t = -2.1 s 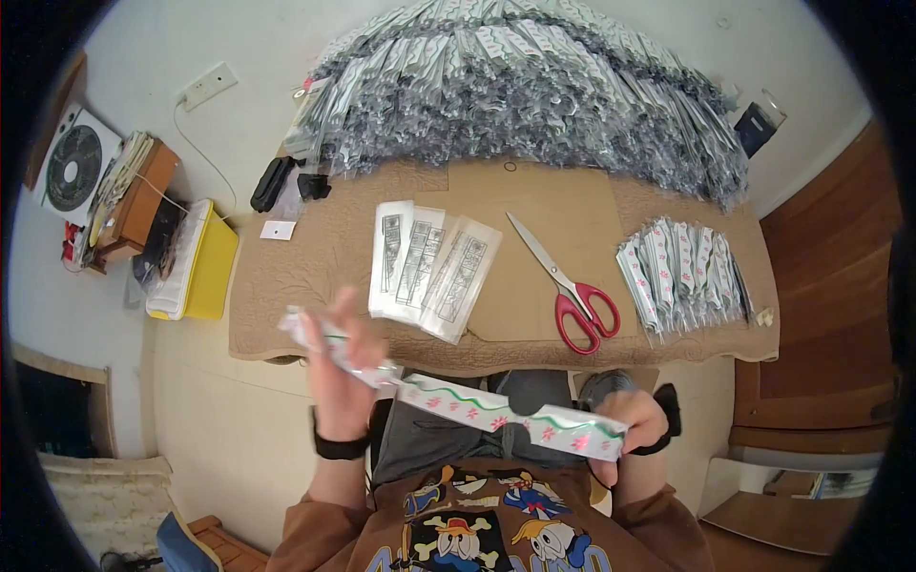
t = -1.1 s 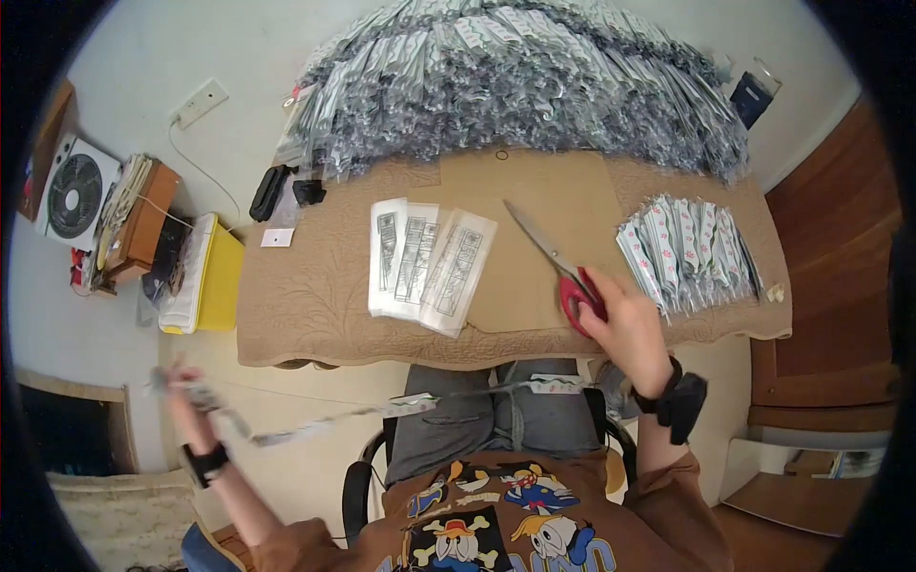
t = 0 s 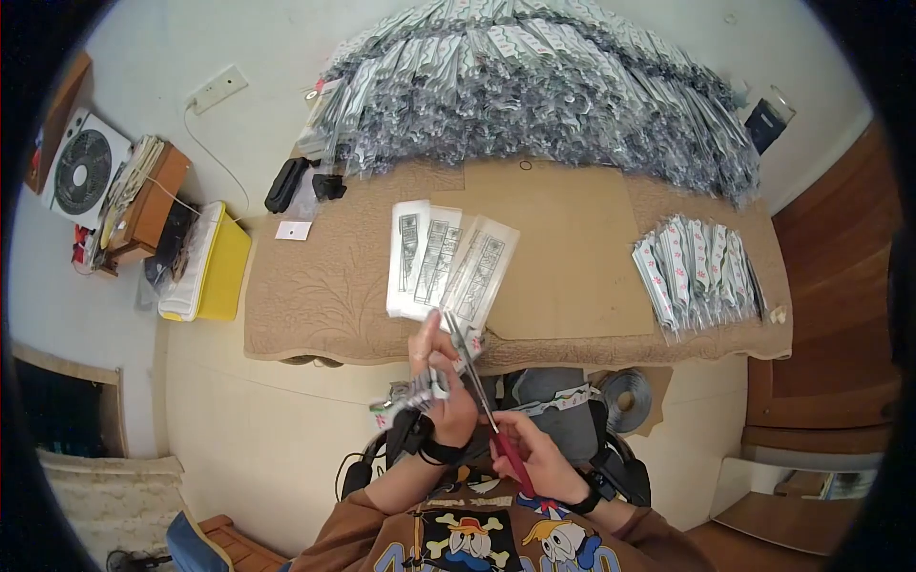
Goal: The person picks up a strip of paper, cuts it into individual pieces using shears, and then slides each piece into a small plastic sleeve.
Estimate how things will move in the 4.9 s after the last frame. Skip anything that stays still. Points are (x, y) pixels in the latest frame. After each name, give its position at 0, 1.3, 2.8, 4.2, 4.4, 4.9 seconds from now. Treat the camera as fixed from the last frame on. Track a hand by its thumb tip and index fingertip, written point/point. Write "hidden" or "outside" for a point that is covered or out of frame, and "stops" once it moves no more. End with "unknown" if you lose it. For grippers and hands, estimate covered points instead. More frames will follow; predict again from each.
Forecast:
red-handled scissors: (491, 422) (602, 282) stops
long floral paper strip: (551, 405) (514, 398) stops
folded floral paper piece: (426, 386) (513, 417) (566, 346) (545, 357) (529, 372) (533, 370)
clear plastic sleeve: (482, 273) (482, 273) (488, 269) (444, 320) (454, 323) (460, 315)
left hand: (439, 354)/(442, 315) (535, 435)/(525, 447) (461, 295)/(462, 273) (457, 321)/(480, 321) (466, 326)/(489, 326) (491, 339)/(515, 337)
right hand: (487, 466)/(487, 418) (542, 406)/(534, 386) (577, 369)/(568, 352) (573, 377)/(558, 367) (562, 388)/(543, 384) (569, 385)/(549, 381)

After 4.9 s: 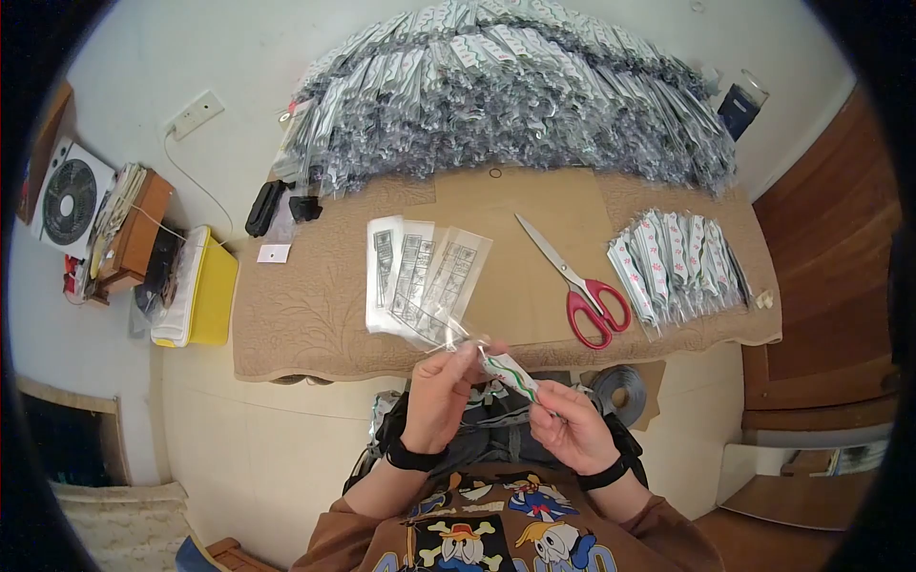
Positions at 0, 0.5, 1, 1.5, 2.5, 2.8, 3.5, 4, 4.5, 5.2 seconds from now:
long floral paper strip: (490, 406) (490, 406) (490, 406) (490, 406) (433, 473) (457, 426) (443, 414) (410, 424) (443, 391) (444, 388)
folded floral paper piece: (511, 376) (505, 373) (499, 367) (482, 367) hidden hidden hidden hidden hidden hidden
clear plastic sleeve: (432, 327) (442, 340) (479, 358) (475, 363) hidden hidden hidden hidden hidden hidden
left hand: (465, 349)/(490, 345) (478, 357)/(493, 340) (481, 356)/(500, 337) (464, 350)/(494, 340) (278, 408)/(329, 386) (387, 401)/(455, 413) (262, 382)/(280, 346) (311, 373)/(331, 348) (416, 363)/(451, 339) (444, 364)/(479, 344)
right hand: (548, 389)/(528, 386) (542, 388)/(527, 387) (541, 396)/(537, 380) (549, 411)/(543, 391) (492, 485)/(468, 454) (499, 456)/(491, 435) (676, 410)/(677, 412) (510, 432)/(505, 428) (492, 407)/(483, 413) (494, 415)/(484, 423)

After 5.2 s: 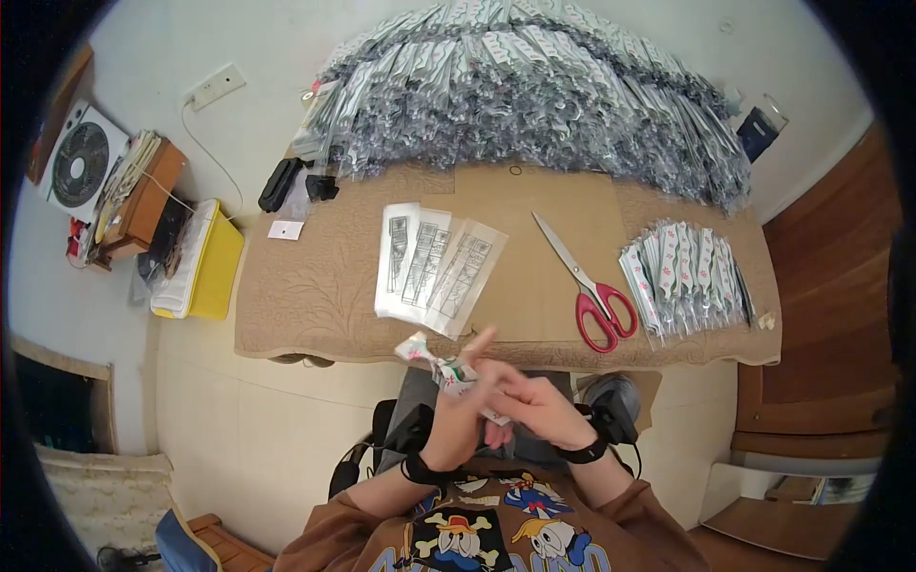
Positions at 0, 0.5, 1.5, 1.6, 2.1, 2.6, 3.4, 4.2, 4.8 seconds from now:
red-handled scissors: (587, 285) (587, 285) (587, 285) (587, 285) (587, 285) (584, 287) (465, 418) (572, 286) (572, 286)
long floral paper strip: (455, 376) (479, 368) (440, 386) (470, 405) (407, 370) (395, 404) (538, 418) (419, 391) (419, 391)
folded floral paper piece: hidden hidden hidden hidden hidden hidden (398, 386) (470, 375) (490, 413)
left hand: (454, 352)/(489, 337) (364, 335)/(422, 303) (266, 320)/(306, 288) (306, 324)/(353, 298) (349, 329)/(359, 308) (162, 361)/(158, 344) (391, 362)/(406, 332) (506, 388)/(523, 376) (511, 427)/(506, 436)
right hand: (498, 408)/(487, 417) (558, 399)/(546, 411) (585, 439)/(572, 442) (612, 440)/(594, 450) (510, 398)/(499, 391) (610, 318)/(615, 290) (466, 484)/(459, 419) (496, 401)/(490, 358) (524, 404)/(510, 397)

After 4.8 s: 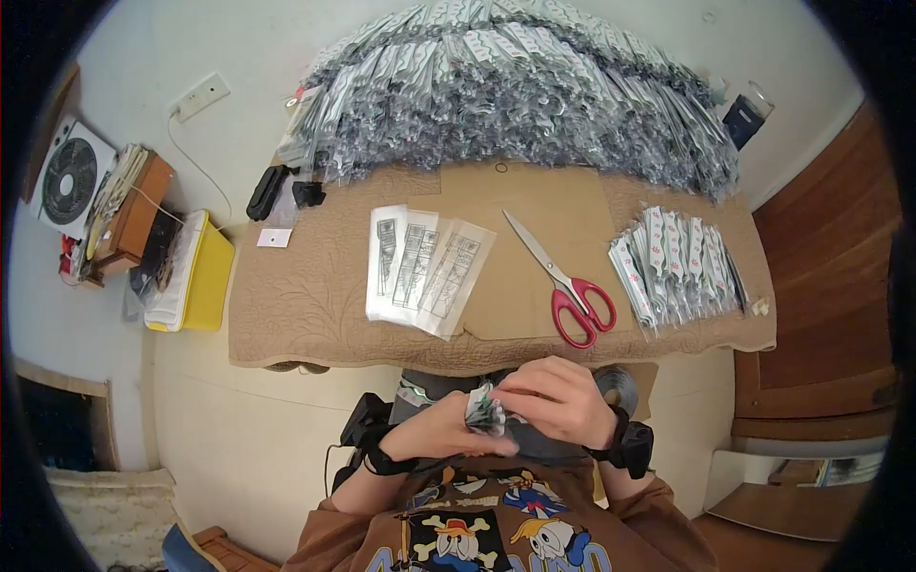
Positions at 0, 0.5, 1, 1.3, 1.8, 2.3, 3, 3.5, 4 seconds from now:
folded floral paper piece: (485, 412) (470, 392) (462, 370) (540, 340) (556, 311) (517, 361) (501, 370) (502, 370) (477, 362)
clear plastic sleeve: (457, 276) (457, 276) (457, 276) (456, 269) (424, 286) (393, 302) (440, 330) (483, 362) (468, 358)
left hand: (507, 425)/(503, 434) (467, 353)/(480, 316) (449, 351)/(459, 316) (467, 332)/(464, 297) (517, 397)/(525, 373) (419, 319)/(443, 316) (475, 354)/(492, 335) (491, 363)/(507, 338) (460, 338)/(491, 328)
right hand: (519, 401)/(505, 395) (483, 408)/(480, 399) (499, 395)/(480, 375) (547, 371)/(542, 348) (562, 337)/(554, 316) (548, 386)/(532, 371) (535, 384)/(523, 391) (538, 393)/(536, 379) (547, 392)/(539, 376)

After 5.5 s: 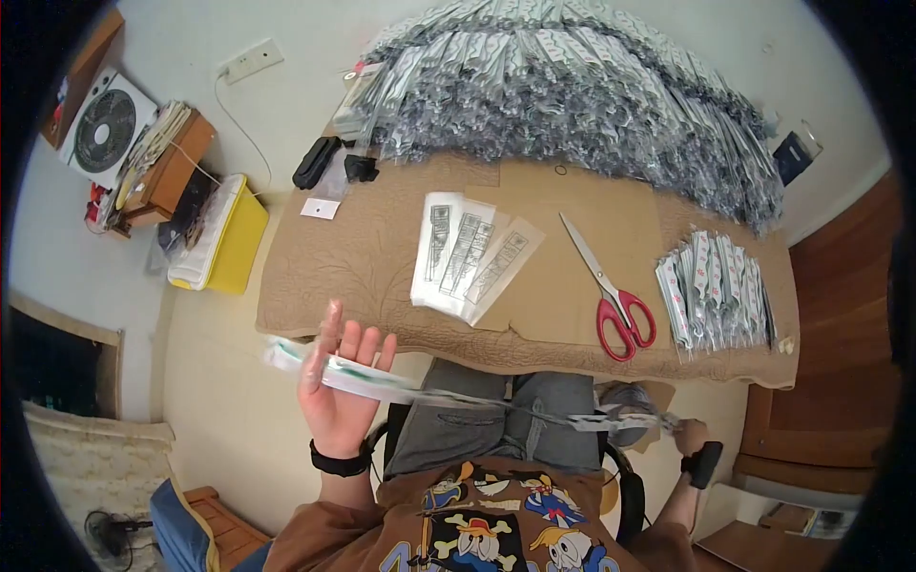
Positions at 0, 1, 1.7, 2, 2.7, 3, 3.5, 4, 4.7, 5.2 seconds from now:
red-handled scissors: (607, 290) (607, 290) (607, 290) (607, 290) (607, 290) (607, 290) (607, 290) (610, 312) (516, 409) (607, 296)
long floral paper strip: (465, 402) (499, 390) (513, 402) (478, 398) (491, 396) (489, 371) (401, 423) (481, 437) (531, 439) (531, 439)
folded floral paper piece: hidden hidden hidden hidden hidden hidden hidden (368, 359) (403, 350) (509, 385)
left hand: (313, 346)/(335, 304) (494, 356)/(525, 341) (522, 360)/(546, 356) (332, 302)/(392, 273) (331, 301)/(383, 274) (515, 348)/(538, 336) (124, 324)/(124, 323) (332, 331)/(353, 302) (401, 322)/(425, 301) (542, 397)/(571, 410)
right hand: (662, 428)/(665, 429) (529, 414)/(513, 427) (534, 400)/(511, 409) (611, 453)/(596, 465) (629, 450)/(610, 464) (517, 407)/(499, 412) (644, 400)/(630, 359) (596, 361)/(610, 314) (510, 456)/(512, 413) (602, 348)/(606, 328)

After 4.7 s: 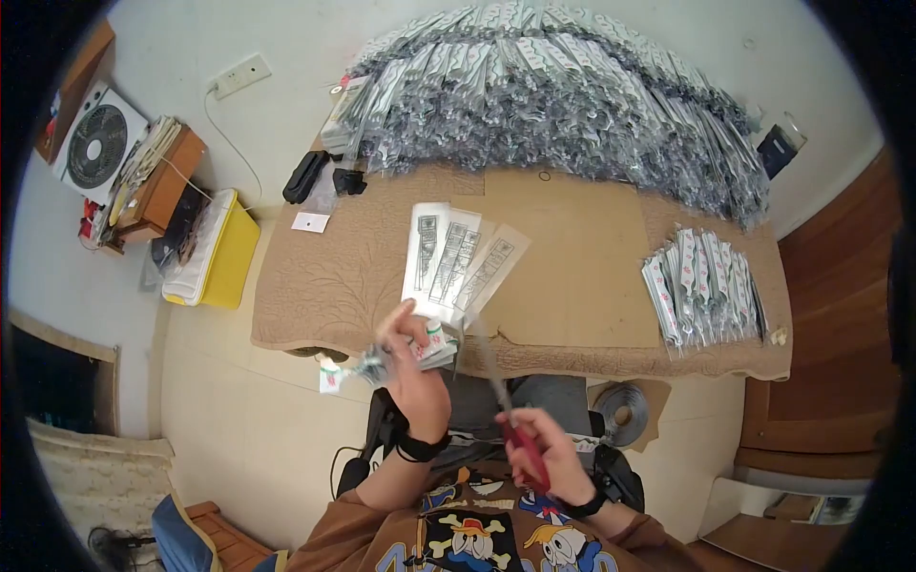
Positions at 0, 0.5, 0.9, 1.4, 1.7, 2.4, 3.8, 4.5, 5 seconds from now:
red-handled scissors: (508, 412) (593, 298) stops
folded floral paper piece: (394, 357) (499, 388) (532, 418) (504, 394) (514, 371) (580, 345) (549, 382) stops
clear plastic sleeve: (490, 273) (490, 273) (490, 273) (490, 273) (490, 273) (502, 261) (449, 327) (463, 326) (465, 326)
left hand: (391, 330)/(413, 310) (531, 399)/(560, 411) (561, 445)/(567, 437) (519, 364)/(546, 348) (484, 340)/(502, 309) (487, 316)/(487, 283) (472, 335)/(496, 335) (487, 341)/(506, 339) (490, 342)/(512, 338)
right hand: (504, 459)/(504, 416) (589, 349)/(592, 329) (559, 403)/(550, 384) (551, 391)/(549, 382) (539, 380)/(535, 361) (593, 373)/(584, 354) (574, 405)/(557, 394) (567, 414)/(561, 393) (565, 412)/(561, 391)

